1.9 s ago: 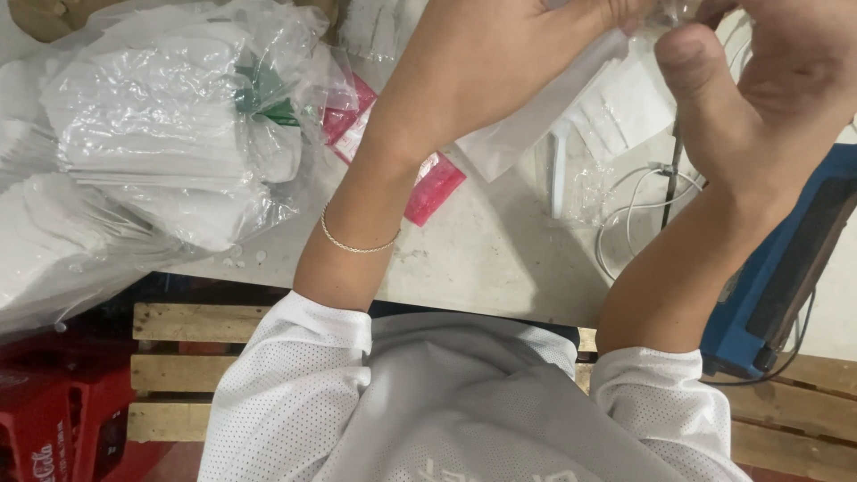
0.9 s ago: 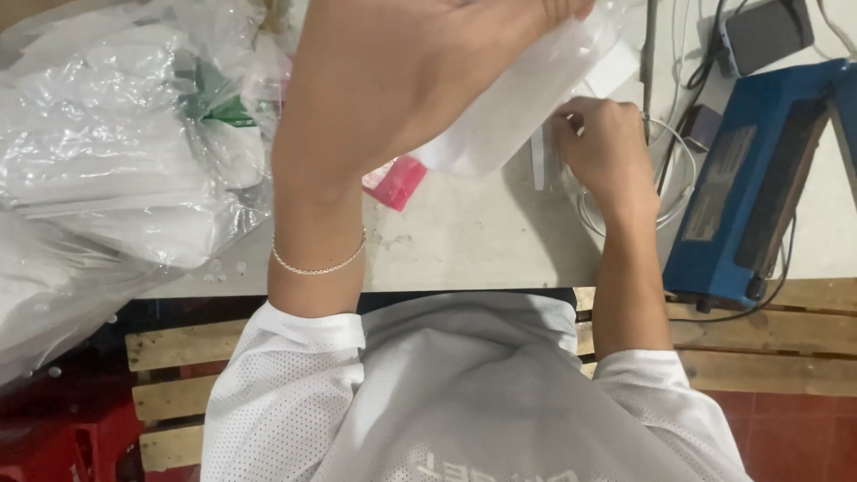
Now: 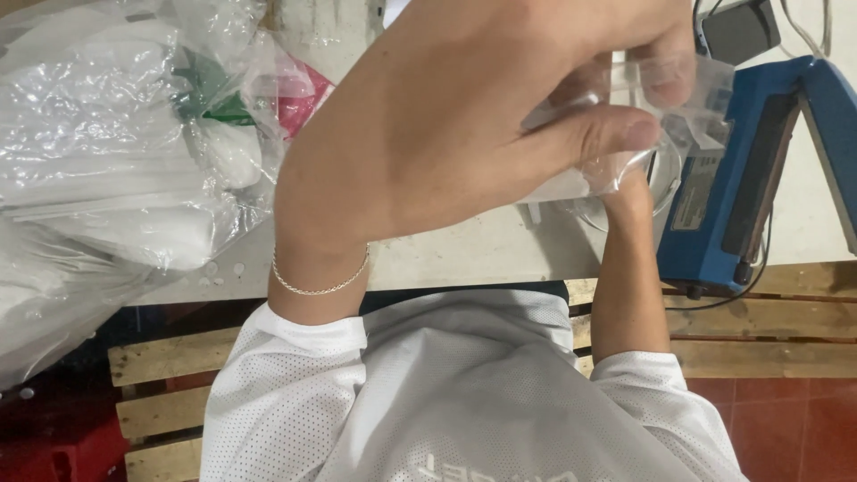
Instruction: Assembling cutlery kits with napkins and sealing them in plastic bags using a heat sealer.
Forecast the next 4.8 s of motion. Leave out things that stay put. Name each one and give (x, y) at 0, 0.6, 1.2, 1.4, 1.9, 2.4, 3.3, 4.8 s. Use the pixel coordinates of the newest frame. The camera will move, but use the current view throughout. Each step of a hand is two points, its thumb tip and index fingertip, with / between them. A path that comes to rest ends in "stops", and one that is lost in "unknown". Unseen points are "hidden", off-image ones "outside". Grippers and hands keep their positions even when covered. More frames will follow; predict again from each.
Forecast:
clear plastic bag with napkin and spoon: (609, 141) (597, 131) (592, 142) (568, 152) (647, 139) (632, 112) (511, 138) (515, 90)
white plastic fork: hidden (561, 187) (590, 155) (610, 146) (645, 148) (673, 157) (708, 193) outside
left hand: (644, 104)/(628, 82) (636, 97)/(615, 77) (654, 96)/(632, 92) (647, 93)/(652, 91) (591, 118)/(619, 122) (599, 89)/(607, 103) (552, 68)/(565, 78) (601, 37)/outside
right hand: (552, 134)/(570, 153) (567, 117)/(598, 155) (587, 137)/(569, 164) (576, 144)/(566, 140) (614, 140)/(612, 173) (705, 158)/(660, 137) (709, 194)/(675, 162) outside

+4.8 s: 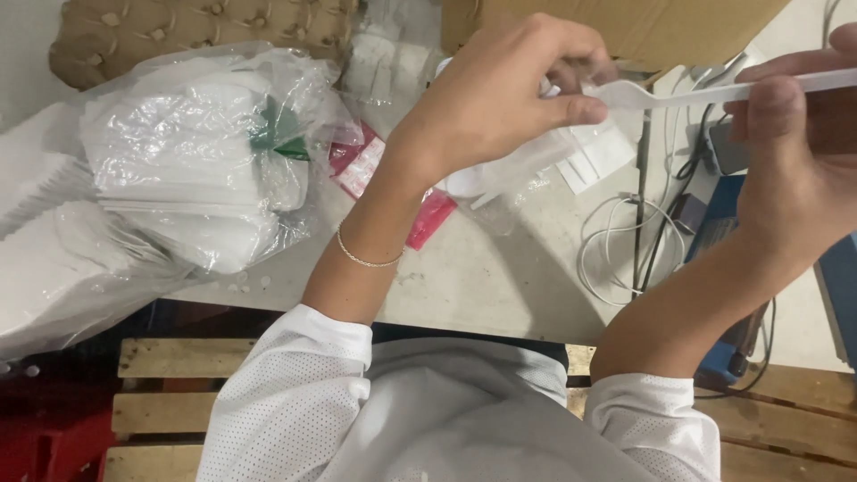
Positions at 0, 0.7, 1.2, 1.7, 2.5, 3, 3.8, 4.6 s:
clear plastic bag with napkin and spoon: (536, 154) (559, 164) (592, 148) (593, 152) (605, 115) (606, 107) (597, 125) (637, 293)
white plastic fork: (716, 94) (677, 71) (667, 85) (688, 91) (645, 104) (628, 107) (608, 132) (629, 306)
left hand: (611, 122)/(607, 90) (665, 116)/(643, 109) (652, 122)/(653, 40) (654, 136)/(662, 109) (612, 138)/(606, 111) (614, 114)/(632, 44) (590, 140)/(619, 69) (644, 295)/(649, 286)
right hand: (772, 82)/(817, 43) (688, 39)/(691, 74) (710, 49)/(719, 67) (786, 33)/(722, 82) (760, 19)/(725, 83) (743, 53)/(719, 86) (764, 92)/(741, 85) (814, 341)/(825, 344)

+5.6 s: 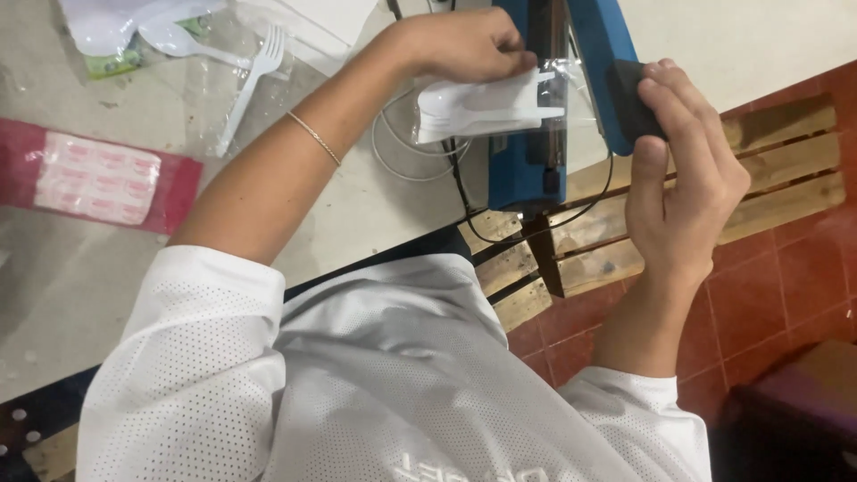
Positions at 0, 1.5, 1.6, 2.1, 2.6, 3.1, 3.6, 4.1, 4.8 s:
clear plastic bag with napkin and spoon: (495, 104) (482, 107) (482, 107) (482, 107) (481, 106) (481, 107) (480, 105) (465, 132) (361, 268)
white plastic fork: (493, 119) (487, 119) (487, 119) (488, 118) (486, 119) (486, 119) (484, 117) (452, 154) (362, 285)
blue heat sealer with hinged arm: (549, 87) (536, 109) (535, 108) (532, 107) (532, 107) (534, 106) (537, 105) (530, 83) (530, 83)
left hand: (536, 62)/(496, 85) (533, 66)/(509, 78) (534, 64)/(511, 76) (533, 61)/(508, 78) (530, 66)/(500, 78) (528, 67)/(502, 73) (522, 73)/(501, 83) (469, 113)/(434, 123) (315, 298)/(339, 281)
right hand: (648, 132)/(646, 84) (580, 182)/(571, 147) (577, 181)/(570, 147) (591, 167)/(568, 147) (596, 166)/(564, 148) (599, 169)/(566, 146) (609, 163)/(572, 141) (559, 220)/(566, 212) (411, 245)/(408, 238)

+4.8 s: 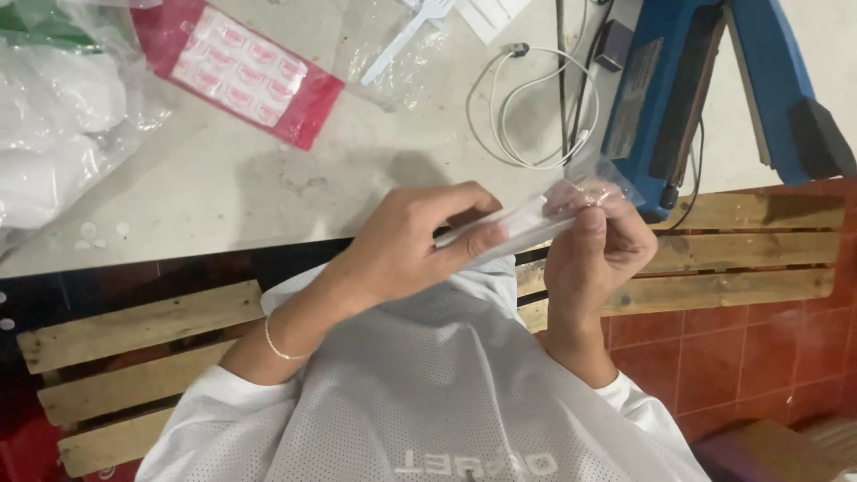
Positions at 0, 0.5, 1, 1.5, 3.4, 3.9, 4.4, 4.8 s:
clear plastic bag with napkin and spoon: (529, 221) (496, 253) (495, 262) (490, 261) hidden hidden hidden hidden
white plastic fork: (525, 237) (496, 267) (496, 277) (491, 274) hidden hidden hidden hidden
left hand: (504, 234)/(493, 229) (470, 267)/(472, 258) (473, 274)/(476, 265) (464, 272)/(468, 265) (271, 130)/(285, 135) (232, 129)/(249, 129) outside outside
right hand: (591, 211)/(571, 205) (557, 235)/(538, 221) (551, 254)/(544, 231) (547, 248)/(543, 238) outside (373, 21)/(347, 21) (309, 112)/(293, 114) (284, 100)/(296, 99)

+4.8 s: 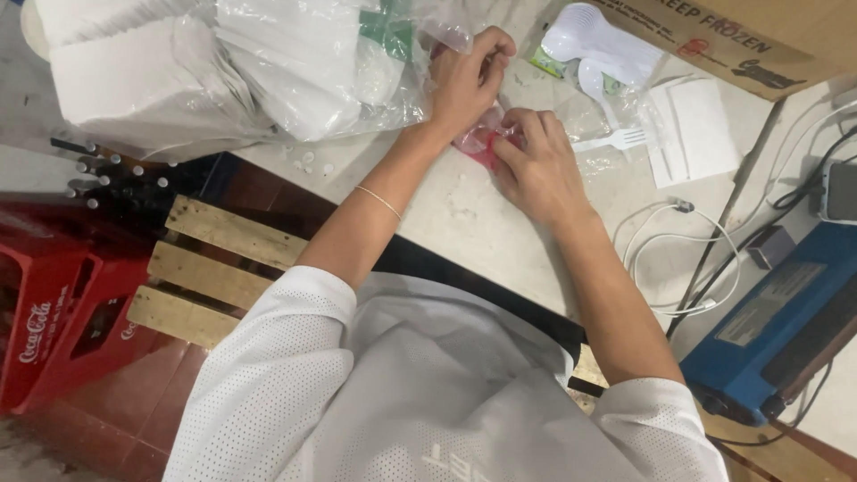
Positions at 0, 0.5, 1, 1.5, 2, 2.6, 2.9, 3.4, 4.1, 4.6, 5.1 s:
empty clear plastic bag: hidden hidden (481, 140) (483, 144) (504, 140) (593, 172) (611, 124) (609, 122) (598, 128) (584, 135) (583, 118)
white paper napkin: (696, 127) (696, 127) (696, 127) (696, 127) (696, 127) (696, 127) (696, 127) (699, 123) (724, 106) (667, 113) (674, 67)
left hand: (501, 54)/(510, 58) (492, 52)/(504, 52) (494, 54)/(504, 53) (509, 67)/(517, 62) (493, 149)/(506, 105) (627, 170)/(627, 88) (634, 99)/(634, 87) (633, 91)/(629, 69) (634, 85)/(622, 93) (626, 84)/(630, 79) (624, 49)/(622, 44)
right hand: (494, 147)/(503, 150) (486, 160)/(502, 158) (497, 146)/(512, 161) (508, 145)/(508, 152) (530, 144)/(522, 143) (656, 102)/(674, 92) (733, 90)/(734, 77) (679, 151)/(702, 128) (744, 127)/(739, 117) (699, 118)/(693, 111) (680, 89)/(677, 72)

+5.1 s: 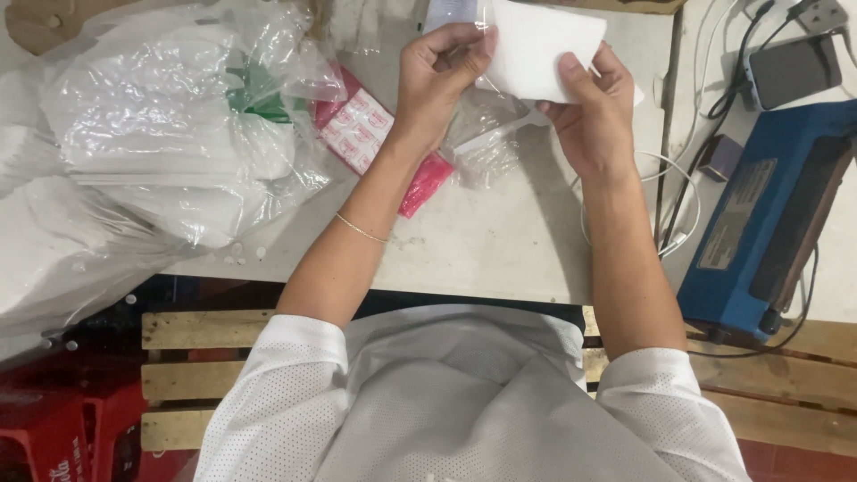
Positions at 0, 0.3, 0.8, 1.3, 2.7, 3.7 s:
empty clear plastic bag: (485, 120) (486, 129) (484, 129) (513, 125) (507, 130) (506, 137)
white paper napkin: (542, 54) (561, 56) (527, 42) (691, 46) (623, 69) (590, 78)
left hand: (494, 42)/(492, 36) (506, 59)/(505, 43) (497, 47)/(496, 37) (538, 87)/(530, 66) (541, 110)/(535, 78) (546, 105)/(532, 97)
right hand: (566, 58)/(559, 39) (603, 48)/(592, 21) (542, 71)/(533, 98) (662, 50)/(699, 33) (608, 66)/(605, 59) (578, 66)/(578, 51)

